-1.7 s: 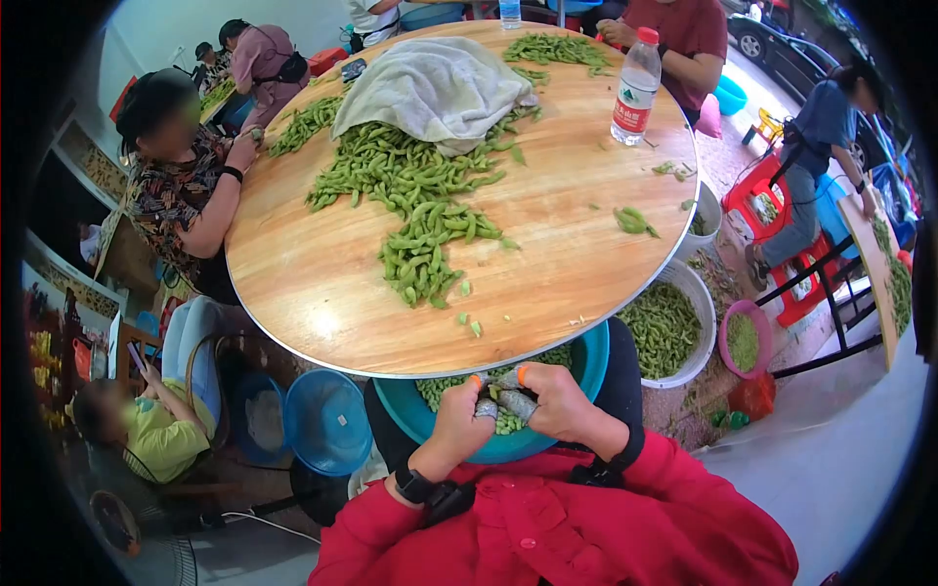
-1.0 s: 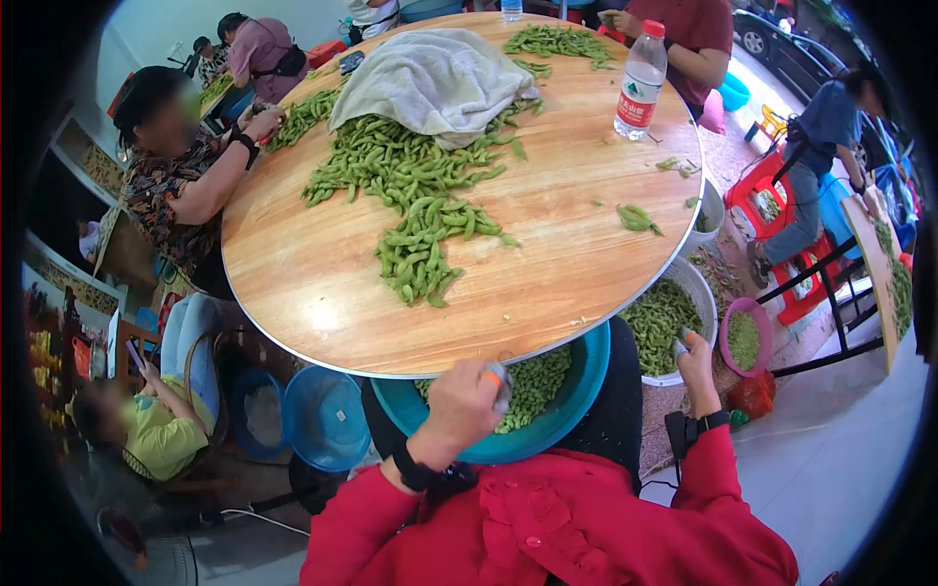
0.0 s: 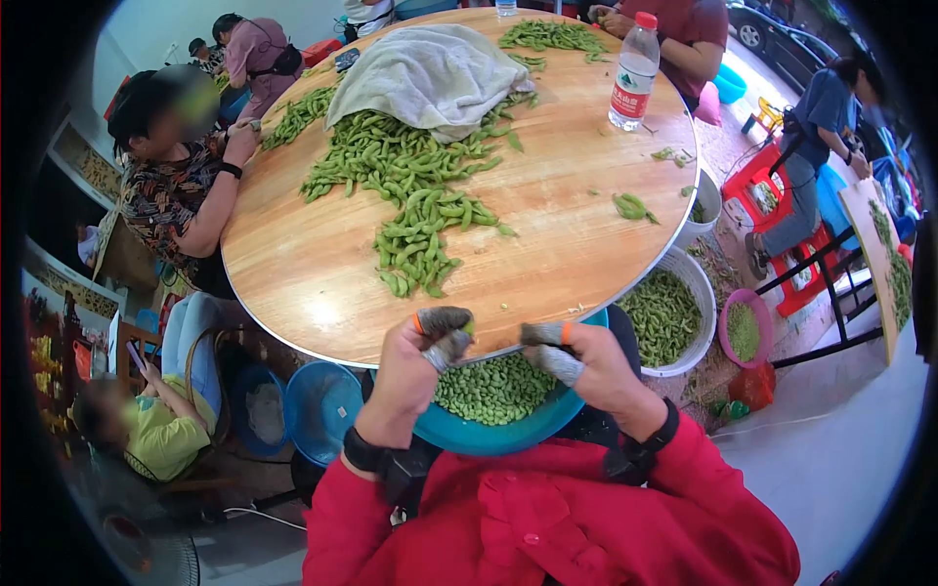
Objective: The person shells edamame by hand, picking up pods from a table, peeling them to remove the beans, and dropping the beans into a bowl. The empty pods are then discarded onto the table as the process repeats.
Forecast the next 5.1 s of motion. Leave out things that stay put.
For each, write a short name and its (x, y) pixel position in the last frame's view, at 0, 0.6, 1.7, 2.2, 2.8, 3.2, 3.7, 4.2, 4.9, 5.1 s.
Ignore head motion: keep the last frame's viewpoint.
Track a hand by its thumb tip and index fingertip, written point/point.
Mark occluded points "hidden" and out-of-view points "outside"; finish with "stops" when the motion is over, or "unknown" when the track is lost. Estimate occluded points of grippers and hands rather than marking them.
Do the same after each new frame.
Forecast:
green edamame pod: (469, 327) (505, 365) (507, 369) (495, 376) (544, 362) hidden hidden hidden hidden hidden
green edamame pod: hidden hidden hidden hidden hidden hidden hidden (411, 301) (486, 357) (486, 359)
left hand: (463, 336)/(459, 316) (506, 380)/(496, 358) (506, 380)/(503, 365) (490, 387)/(499, 377) (488, 397)/(497, 379) (403, 288)/(393, 285) (401, 290)/(392, 279) (409, 307)/(400, 297) (482, 372)/(475, 352) (485, 372)/(476, 354)
right hand: (539, 355)/(529, 340) (515, 367)/(510, 371) (519, 367)/(514, 367) (516, 392)/(518, 384) (550, 369)/(546, 362) (650, 327)/(652, 322) (582, 337)/(577, 322) (513, 355)/(505, 341) (498, 358)/(493, 365) (500, 358)/(497, 365)

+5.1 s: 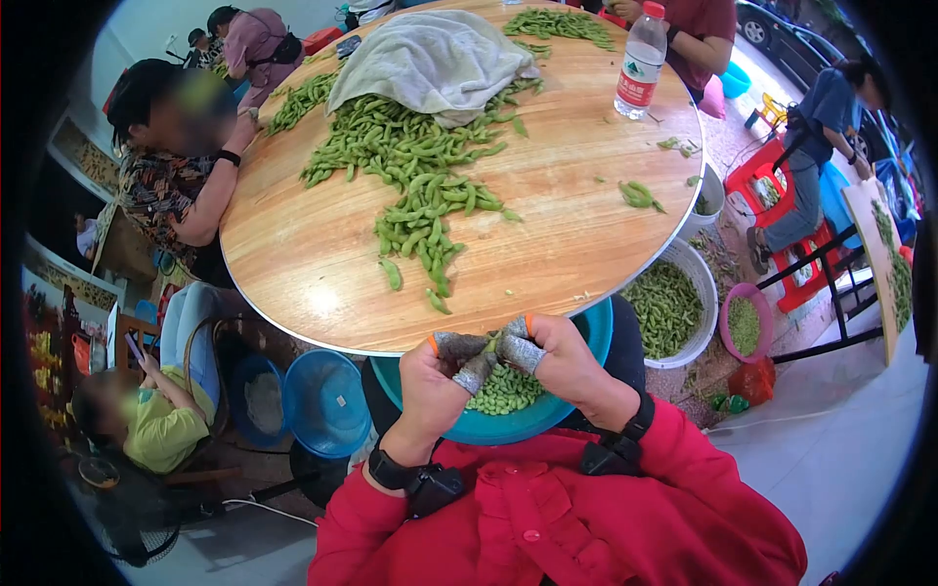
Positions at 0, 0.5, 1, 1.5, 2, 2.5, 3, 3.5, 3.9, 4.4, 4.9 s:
green edamame pod: (491, 346) (503, 345) (500, 352) (500, 359) (489, 375) (675, 302) hidden hidden hidden hidden hidden
green edamame pod: (438, 302) (438, 302) (438, 302) (438, 302) (438, 302) (430, 292) (506, 342) (511, 354) (514, 358) (520, 361) (517, 350)
left hand: (489, 360)/(481, 340) (493, 361)/(490, 345) (499, 369)/(488, 354) (500, 368)/(500, 354) (486, 378)/(493, 358) (430, 310)/(427, 294) (505, 361)/(498, 343) (507, 371)/(497, 352) (510, 378)/(498, 361) (517, 379)/(500, 362) (505, 373)/(501, 352)
right hand: (505, 344)/(502, 352) (516, 346)/(507, 352) (512, 348)/(506, 350) (517, 365)/(514, 359) (511, 382)/(506, 374) (669, 316)/(670, 303) (516, 348)/(506, 344) (524, 357)/(517, 364) (524, 357)/(514, 361) (529, 368)/(523, 376) (527, 348)/(521, 354)

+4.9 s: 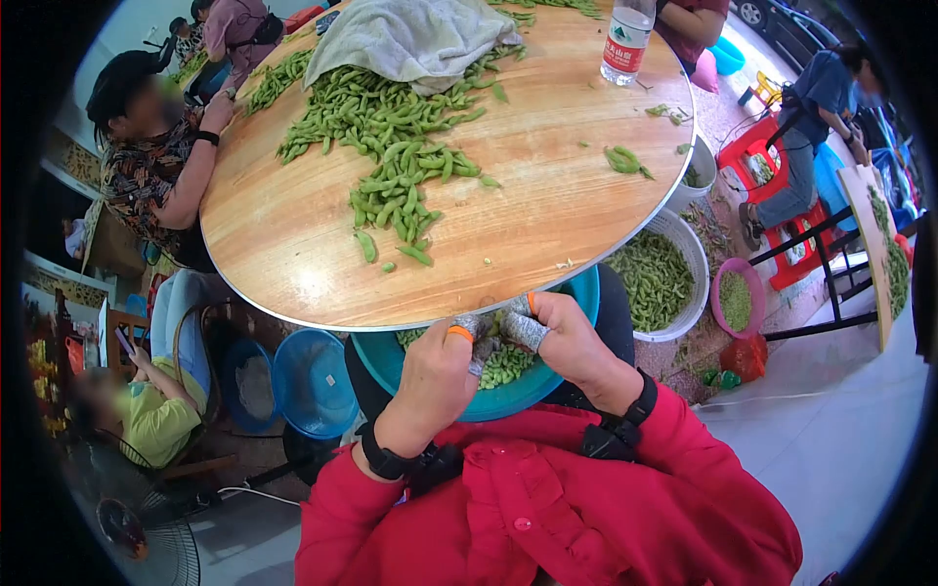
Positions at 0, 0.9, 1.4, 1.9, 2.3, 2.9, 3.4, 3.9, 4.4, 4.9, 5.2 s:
green edamame pod: (494, 322) (493, 343) (492, 341) (502, 337) (618, 280) hidden hidden hidden hidden hidden hidden
green edamame pod: hidden hidden hidden hidden hidden hidden (501, 346) (472, 349) (468, 336) (479, 319) (482, 318)
left hand: (484, 346)/(478, 324) (489, 353)/(486, 334) (487, 341)/(488, 346) (489, 342)/(500, 332) (484, 335)/(485, 327) (502, 325)/(503, 309) (499, 357)/(492, 341) (473, 360)/(467, 338) (465, 353)/(460, 330) (473, 339)/(468, 322) (471, 328)/(474, 327)
right hand: (506, 320)/(500, 326) (505, 342)/(493, 335) (505, 353)/(508, 344) (523, 355)/(521, 348) (624, 282)/(623, 275) (617, 303)/(614, 287) (506, 350)/(499, 345) (486, 344)/(473, 332) (488, 336)/(478, 327) (491, 318)/(489, 327) (488, 323)/(489, 327)

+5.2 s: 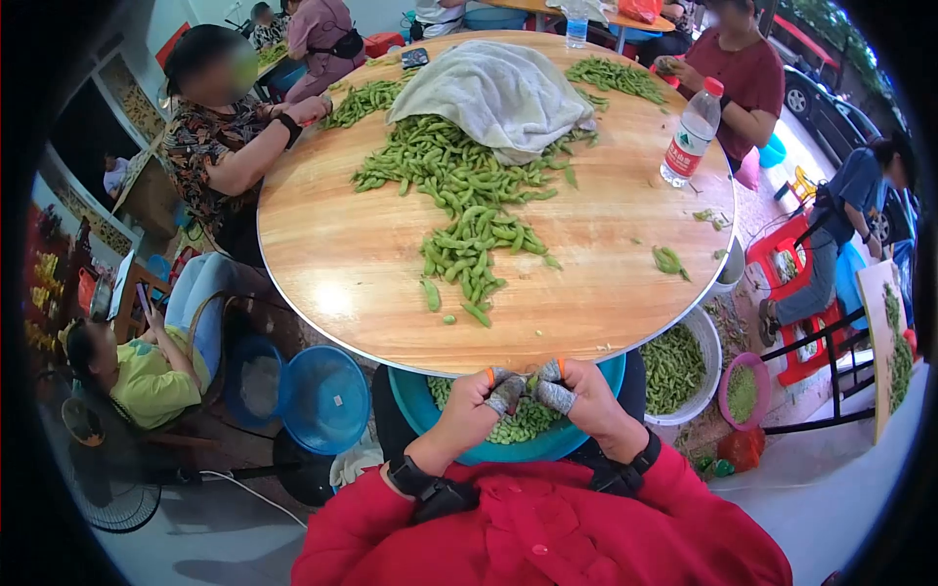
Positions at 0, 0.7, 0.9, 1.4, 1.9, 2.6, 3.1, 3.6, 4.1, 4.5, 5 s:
green edamame pod: (532, 382) (613, 387) hidden hidden hidden hidden hidden hidden hidden hidden hidden
green edamame pod: (476, 314) (476, 314) (475, 314) (469, 317) (510, 353) (521, 368) (521, 379) (523, 378) (519, 381) (530, 379) (525, 360)
left hand: (521, 389)/(523, 388) (517, 398)/(516, 386) (495, 330)/(471, 330) (471, 324)/(458, 320) (511, 369)/(510, 356) (520, 386)/(518, 373) (527, 398)/(519, 389) (528, 391)/(519, 386) (502, 367)/(522, 384) (518, 398)/(513, 381) (515, 373)/(521, 369)
right hand: (537, 387)/(536, 391) (622, 383)/(619, 371) (688, 367)/(685, 360) (579, 363)/(574, 348) (529, 358)/(519, 349) (533, 368)/(530, 368) (537, 378)/(528, 379) (537, 379)/(531, 380) (540, 379)/(530, 375) (547, 377)/(541, 371) (533, 378)/(529, 369)

